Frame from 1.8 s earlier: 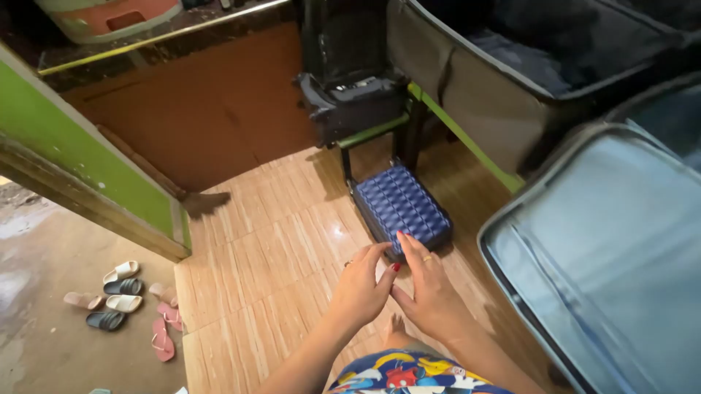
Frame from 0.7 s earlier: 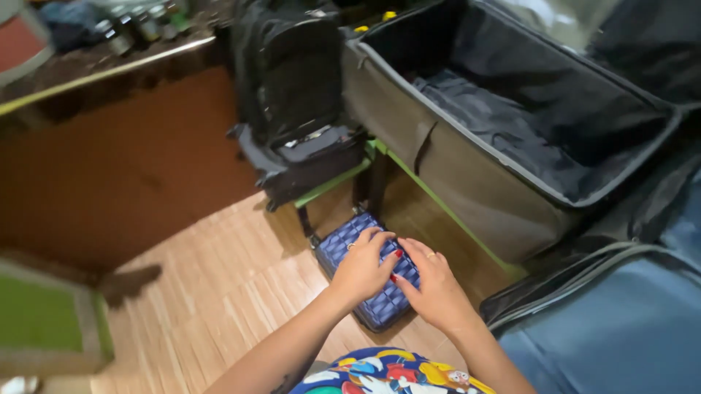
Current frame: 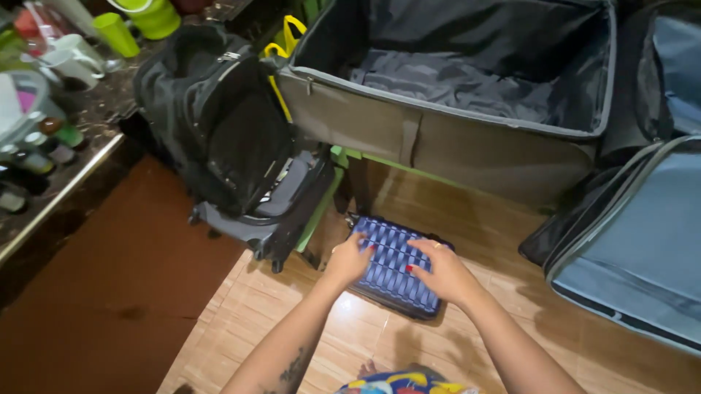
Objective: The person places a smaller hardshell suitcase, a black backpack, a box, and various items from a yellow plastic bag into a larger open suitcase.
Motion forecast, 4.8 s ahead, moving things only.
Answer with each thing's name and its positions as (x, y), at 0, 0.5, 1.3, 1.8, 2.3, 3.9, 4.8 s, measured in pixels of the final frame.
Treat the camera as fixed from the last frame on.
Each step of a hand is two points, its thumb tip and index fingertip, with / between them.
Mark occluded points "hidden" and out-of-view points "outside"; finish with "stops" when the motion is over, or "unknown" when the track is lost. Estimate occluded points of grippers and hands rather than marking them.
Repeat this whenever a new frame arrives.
navy hardshell suitcase: (395, 267) (395, 267) (395, 267) (410, 284) (411, 287) (369, 302) (442, 109)
left hand: (372, 249)/(364, 235) (359, 278)/(351, 278) (341, 267)/(337, 277) (340, 260)/(350, 265) (344, 265)/(352, 269) unknown
right hand: (413, 270)/(411, 243) (423, 282)/(425, 281) (473, 313)/(465, 322) (481, 296)/(462, 295) (476, 296)/(463, 297) (528, 292)/(535, 250) outside

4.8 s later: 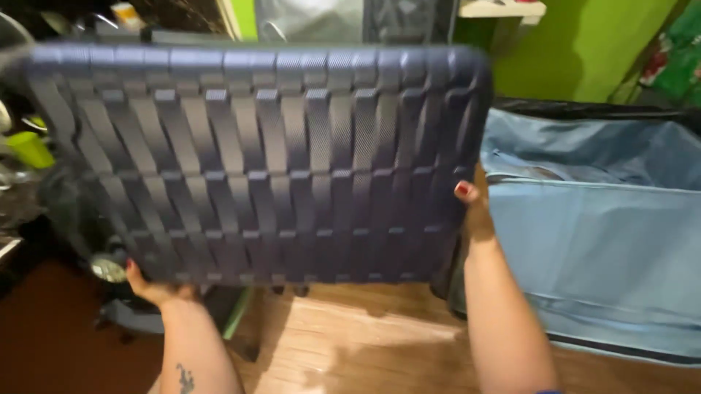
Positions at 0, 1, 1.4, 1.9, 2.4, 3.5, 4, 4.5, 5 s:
navy hardshell suitcase: (274, 164) (631, 45) (665, 57) (618, 92) (637, 86) (587, 147) (607, 140) (603, 141) (617, 140)
left hand: (130, 264)/(142, 227) (449, 88)/(448, 72) (534, 94)/(515, 78) (531, 84)/(508, 83) (557, 38)/(542, 60) (509, 161)/(467, 166) (533, 148)/(496, 129) (521, 144)/(477, 132) (529, 144)/(487, 128)
right hand: (465, 183)/(465, 158) outside outside outside/(682, 90) outside/(689, 72) (657, 136)/(645, 153) (655, 139)/(649, 146) (663, 148)/(654, 157) (674, 150)/(667, 163)

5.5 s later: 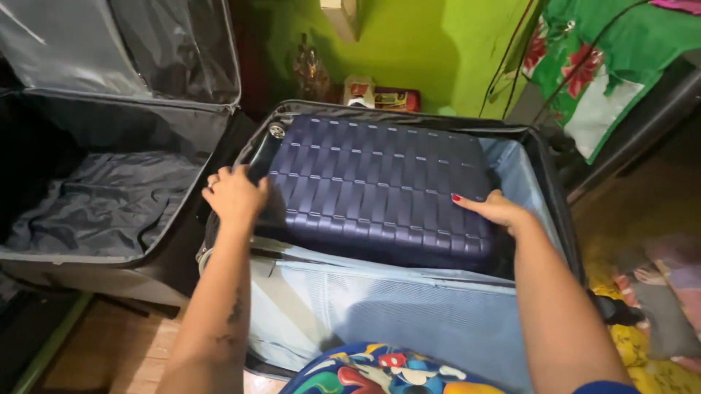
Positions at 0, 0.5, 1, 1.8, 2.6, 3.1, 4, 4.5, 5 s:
navy hardshell suitcase: (378, 186) (381, 185) (385, 183) (324, 203) hidden hidden hidden hidden hidden
left hand: (271, 182)/(244, 166) (261, 188)/(228, 182) (286, 199)/(268, 174) (187, 308)/(179, 272) outside outside outside outside outside
right hand: (458, 199)/(489, 202) (461, 196)/(489, 198) (453, 195)/(485, 189) (154, 293)/(142, 245) outside outside outside outside outside

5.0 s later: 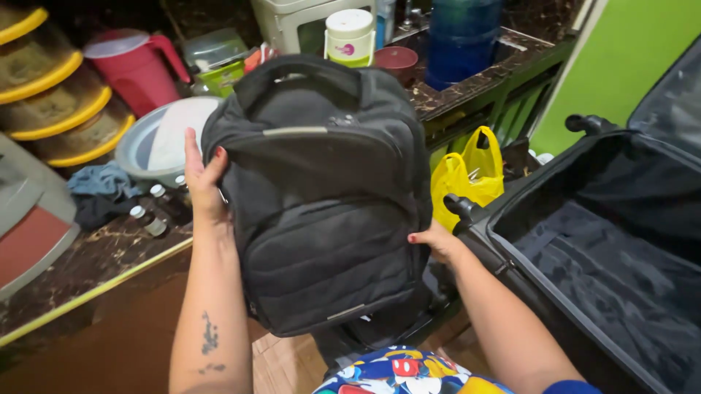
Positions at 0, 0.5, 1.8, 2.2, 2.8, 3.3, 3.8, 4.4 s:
black backpack: (320, 197) (338, 188) (660, 235) (602, 262) (573, 227) (554, 224) (556, 237) (557, 240)
left hand: (225, 152)/(191, 125) (221, 105)/(221, 90) (623, 144)/(632, 110) (569, 190)/(568, 174) (558, 238)/(557, 213) (510, 165)/(485, 143) (476, 184)/(466, 183) (491, 186)/(472, 183)
right hand: (406, 239)/(403, 207) (413, 208)/(406, 202) outside (700, 288)/(670, 296) (601, 259)/(590, 259) (608, 263)/(641, 269) (619, 275)/(611, 283) (587, 269)/(617, 300)

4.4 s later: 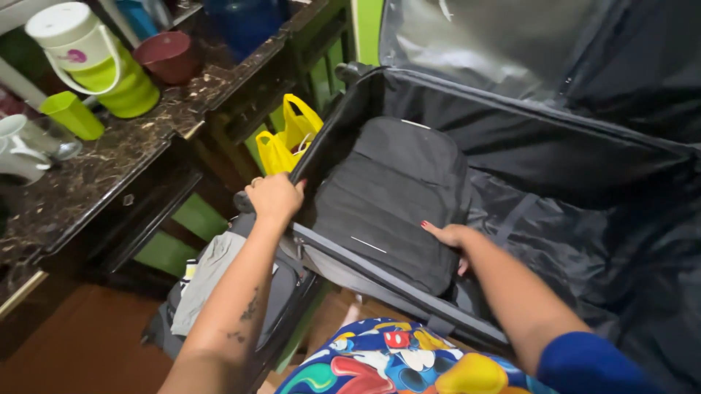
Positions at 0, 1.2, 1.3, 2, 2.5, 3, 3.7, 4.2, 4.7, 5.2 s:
black backpack: (394, 202) (396, 218) stops
yellow plastic bag: (287, 139) (287, 139) (287, 139) (287, 139) (287, 139) (276, 170) (287, 171) (266, 137) (146, 148) (26, 275)
left hand: (302, 183)/(285, 185) (323, 184)/(333, 157) (266, 174)/(280, 148) (217, 334)/(211, 348) (233, 232)/(220, 227) (285, 161)/(285, 164) (295, 150)/(299, 154) (277, 104)/(274, 101) (120, 58)/(114, 60) (75, 173)/(58, 181)
right hand: (420, 223)/(453, 238) (352, 231)/(350, 181) (316, 217)/(315, 168) (268, 266)/(255, 228) (275, 253)/(253, 225) (263, 255)/(244, 214) (261, 264)/(245, 221) (263, 258)/(246, 217) (263, 255)/(246, 215) (262, 243)/(256, 192)

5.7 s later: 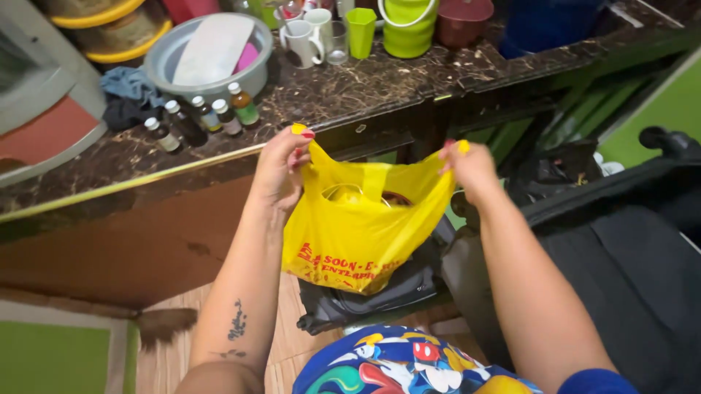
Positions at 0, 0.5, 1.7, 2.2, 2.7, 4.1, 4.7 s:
yellow plastic bag: (367, 224) (372, 234) (388, 254) (390, 246) (390, 251) (383, 269) (383, 269)
yellow box: (348, 197) (348, 197) (348, 197) (418, 233) (433, 250) (421, 386) (354, 236)
white cable: hidden (401, 235) (401, 235) (401, 235) (401, 235) (394, 236) (407, 190)
left hand: (306, 137)/(302, 135) (326, 242)/(319, 223) (374, 219)/(372, 221) (390, 199)/(401, 208) (388, 201)/(396, 203) (386, 218)/(367, 183) (335, 213)/(304, 144)
right hand: (443, 152)/(443, 157) (440, 209)/(422, 157) (440, 216)/(427, 173) (433, 219)/(420, 170) (432, 220)/(422, 169) (391, 202)/(388, 193) (403, 213)/(409, 181)

